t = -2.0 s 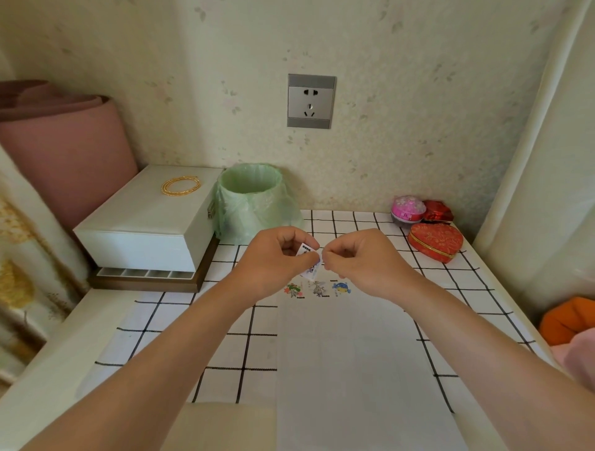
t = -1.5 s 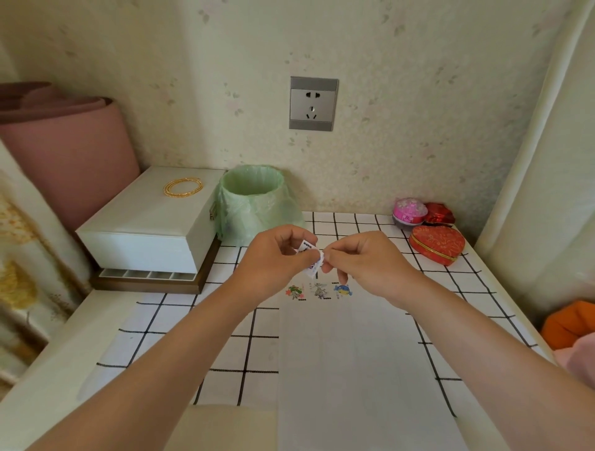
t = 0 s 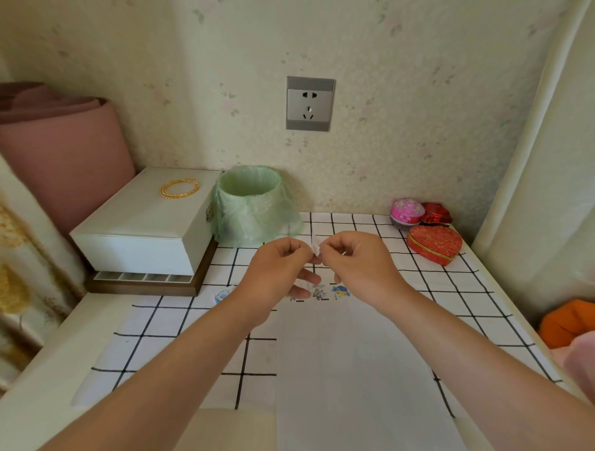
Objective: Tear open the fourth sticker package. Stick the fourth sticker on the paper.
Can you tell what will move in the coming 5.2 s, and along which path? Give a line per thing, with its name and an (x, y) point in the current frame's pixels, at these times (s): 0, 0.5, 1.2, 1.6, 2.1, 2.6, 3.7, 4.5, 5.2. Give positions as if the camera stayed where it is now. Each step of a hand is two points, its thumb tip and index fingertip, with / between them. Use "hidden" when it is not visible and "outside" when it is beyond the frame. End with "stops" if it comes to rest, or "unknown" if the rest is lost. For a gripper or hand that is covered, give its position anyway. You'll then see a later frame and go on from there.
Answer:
purple cartoon sticker: (313, 249) (305, 251) (220, 209) (221, 208) (286, 225) (333, 261) (356, 263) (358, 281) (372, 267)
white sticker backing: (317, 246) (292, 220) (260, 185) hidden hidden hidden hidden hidden hidden
left hand: (314, 249)/(318, 256) (304, 246)/(306, 252) (203, 215)/(208, 223) (204, 213)/(212, 219) (275, 238)/(280, 244) (329, 258)/(327, 275) (334, 263)/(340, 264) (340, 270)/(346, 271) (349, 296)/(345, 272)
right hand: (320, 246)/(318, 254) (309, 245)/(306, 251) (270, 185)/(267, 192) (245, 176)/(246, 179) (291, 248)/(295, 232) (342, 262)/(342, 267) (365, 264)/(367, 265) (369, 276)/(364, 278) (380, 267)/(381, 268)

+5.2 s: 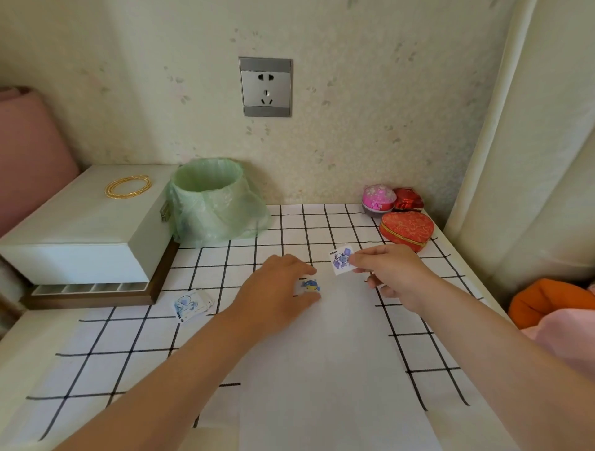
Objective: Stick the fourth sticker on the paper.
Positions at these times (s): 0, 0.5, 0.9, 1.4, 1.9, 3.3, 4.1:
purple cartoon sticker: (342, 259) (324, 277) (323, 285) (322, 288) (341, 266) (325, 289) (336, 290)
white paper sheet: (319, 356) (302, 358) (305, 356) (309, 361) stops
left hand: (318, 292)/(315, 266) (309, 306)/(304, 267) (307, 307)/(302, 275) (306, 307)/(301, 276) (307, 303)/(316, 286) (302, 310)/(323, 298) (316, 320)/(323, 292)
right hand: (350, 258)/(351, 259) (332, 276)/(334, 277) (326, 280)/(332, 283) (323, 282)/(332, 290) (346, 265)/(349, 270) (327, 285)/(353, 285) (344, 305)/(342, 296)

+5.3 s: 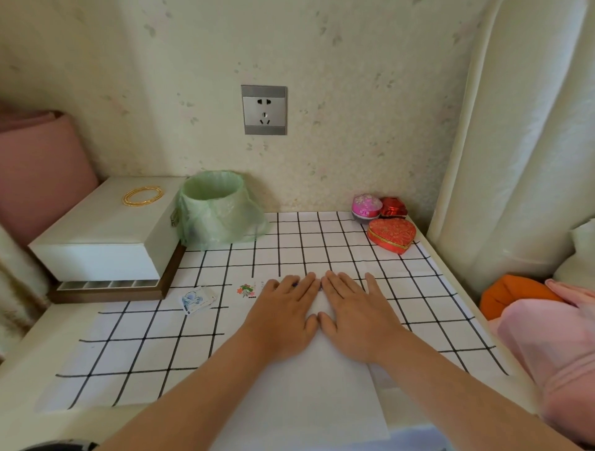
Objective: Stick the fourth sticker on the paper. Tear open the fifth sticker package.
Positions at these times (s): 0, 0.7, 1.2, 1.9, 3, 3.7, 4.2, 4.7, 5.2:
light blue cartoon sticker: (193, 300) (193, 300) (193, 300) (193, 300) (173, 309) (224, 277) (240, 262) stops
left hand: (312, 316)/(309, 293) (318, 312)/(319, 281) (313, 312)/(306, 294) (207, 298)/(211, 276) (184, 313)/(180, 294) (231, 264)/(231, 261) (248, 258)/(251, 256) (247, 259)/(250, 256) (249, 250)/(252, 249)
right hand: (323, 312)/(323, 273) (326, 311)/(319, 278) (324, 317)/(326, 298) (246, 294)/(236, 286) (184, 312)/(187, 298) (235, 265)/(235, 265) (257, 252)/(248, 259) (254, 256)/(249, 260) (255, 262)/(252, 264)

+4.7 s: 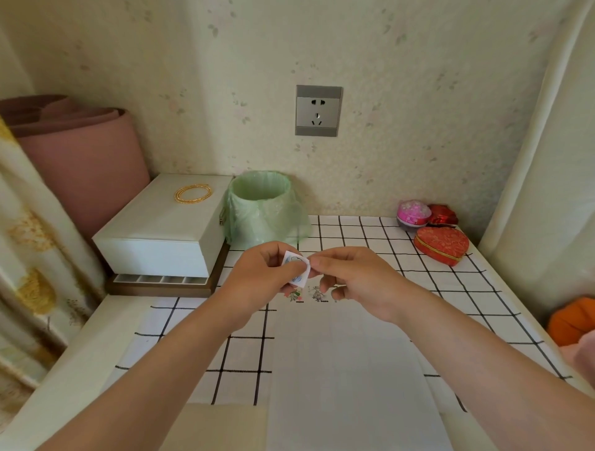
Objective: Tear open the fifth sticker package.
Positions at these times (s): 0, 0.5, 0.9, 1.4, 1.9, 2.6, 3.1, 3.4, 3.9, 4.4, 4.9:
light blue cartoon sticker: (297, 269) (297, 266) (304, 277) (304, 272) (303, 268) (304, 268) (302, 269) (305, 269) (305, 271) (307, 262) (313, 263)
left hand: (302, 264)/(305, 261) (305, 254)/(307, 254) (299, 254)/(305, 263) (310, 256)/(311, 262) (311, 256)/(313, 261) (310, 260)/(312, 262) (309, 260)/(310, 261) (314, 261)/(315, 263) (314, 263)/(314, 265) (313, 255)/(299, 242) (311, 259)/(314, 261)
right hand: (311, 261)/(304, 265) (311, 267)/(307, 270) (316, 268)/(311, 271) (314, 263)/(313, 269) (316, 257)/(312, 266) (321, 256)/(319, 269) (320, 256)/(315, 267) (324, 261)/(319, 275) (324, 262)/(319, 275) (323, 255)/(318, 269) (317, 257)/(312, 268)

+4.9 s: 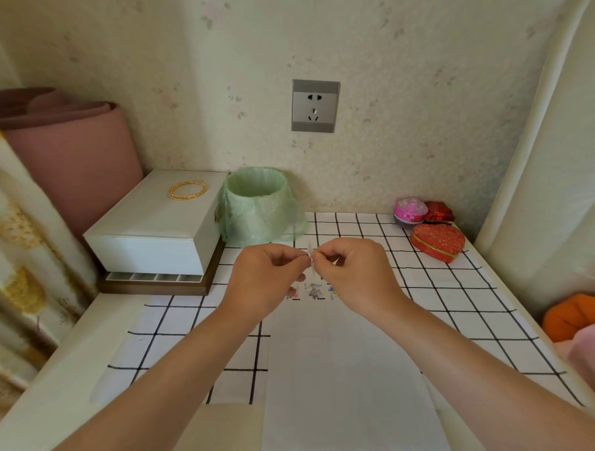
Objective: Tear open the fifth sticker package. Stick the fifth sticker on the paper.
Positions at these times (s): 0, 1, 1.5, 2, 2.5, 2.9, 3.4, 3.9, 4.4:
light blue cartoon sticker: (310, 260) (297, 262) (296, 259) (282, 249) (222, 232) (223, 224) (266, 252) (287, 252) (290, 269)
white sticker backing: hidden hidden hidden (289, 249) (254, 176) hidden hidden hidden hidden
left hand: (307, 256)/(310, 258) (295, 257)/(298, 261) (295, 254)/(297, 263) (272, 253)/(275, 258) (203, 234)/(194, 221) (200, 228)/(205, 221) (251, 255)/(251, 247) (273, 242)/(273, 237) (280, 261)/(280, 265)
right hand: (314, 254)/(308, 265) (303, 254)/(295, 266) (303, 255)/(299, 269) (293, 246)/(289, 253) (263, 180)/(260, 186) (247, 176)/(246, 177) (267, 275)/(271, 261) (297, 250)/(297, 253) (300, 265)/(305, 259)

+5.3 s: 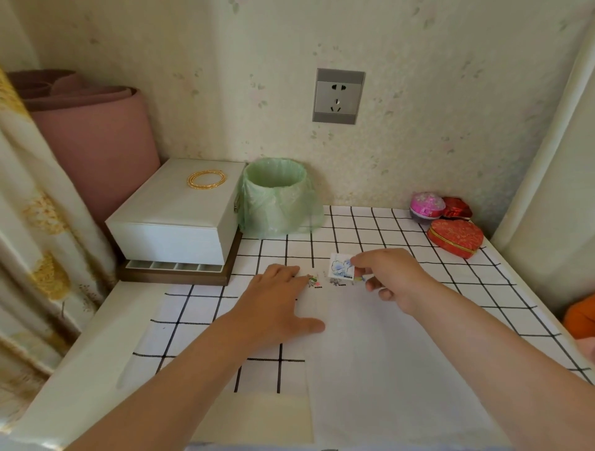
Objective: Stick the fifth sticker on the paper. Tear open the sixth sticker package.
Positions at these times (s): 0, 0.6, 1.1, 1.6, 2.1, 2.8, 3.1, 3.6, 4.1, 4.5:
light blue cartoon sticker: (341, 269) (316, 304) (316, 304) (318, 306) (317, 305) (316, 306) (316, 306) (316, 306) (316, 306) hidden
left hand: (324, 320)/(312, 267) (316, 325)/(304, 269) (314, 325)/(304, 269) (316, 323)/(319, 299) (310, 324)/(318, 295) (315, 335)/(312, 298) (314, 338)/(310, 299) (316, 338)/(312, 300) (266, 283)/(275, 272) (251, 295)/(249, 283)
right hand: (354, 265)/(353, 270) (317, 295)/(324, 301) (315, 296)/(327, 302) (317, 297)/(323, 297) (323, 297)/(320, 295) (327, 348)/(318, 295) (325, 347)/(317, 295) (328, 350)/(319, 294) (303, 300)/(305, 283) (256, 288)/(258, 279)

